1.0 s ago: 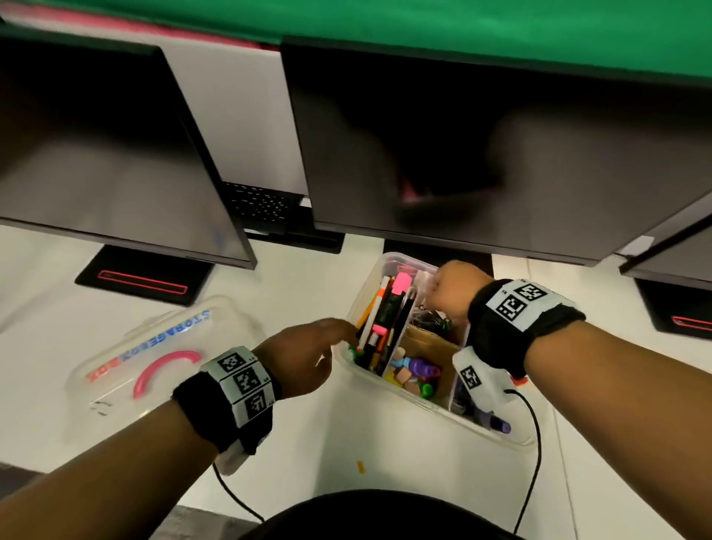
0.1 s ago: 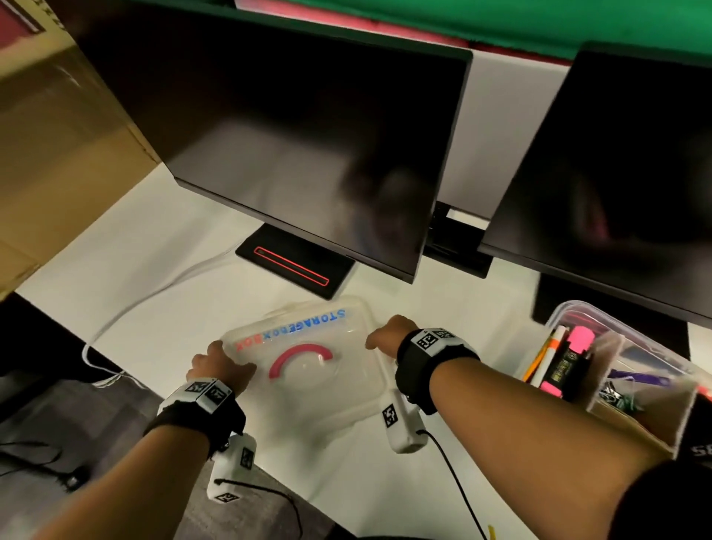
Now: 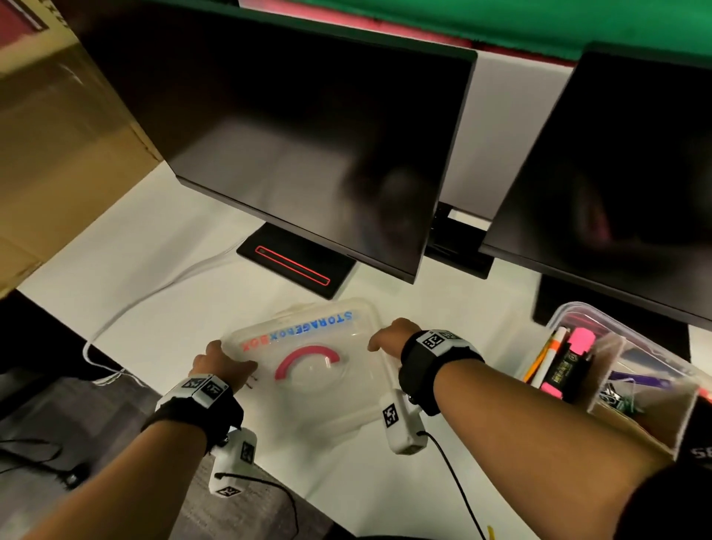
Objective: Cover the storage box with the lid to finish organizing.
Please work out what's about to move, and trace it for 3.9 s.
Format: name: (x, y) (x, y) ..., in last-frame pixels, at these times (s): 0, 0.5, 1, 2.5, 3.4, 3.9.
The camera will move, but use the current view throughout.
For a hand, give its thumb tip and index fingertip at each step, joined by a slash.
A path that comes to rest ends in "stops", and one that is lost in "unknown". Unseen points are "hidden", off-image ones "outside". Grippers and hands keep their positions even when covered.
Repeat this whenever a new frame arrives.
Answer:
clear storage box lid with pink handle: (310, 373) (364, 382) (561, 427) (697, 454) outside (686, 458)
left hand: (254, 366)/(221, 349) (290, 372)/(269, 357) (423, 345)/(400, 317) (533, 346)/(541, 302) (606, 360)/(622, 303) (615, 388)/(644, 333)
right hand: (367, 347)/(385, 342) (418, 339)/(428, 329) (626, 390)/(653, 398) outside (681, 457)/outside (607, 538)/(613, 409)

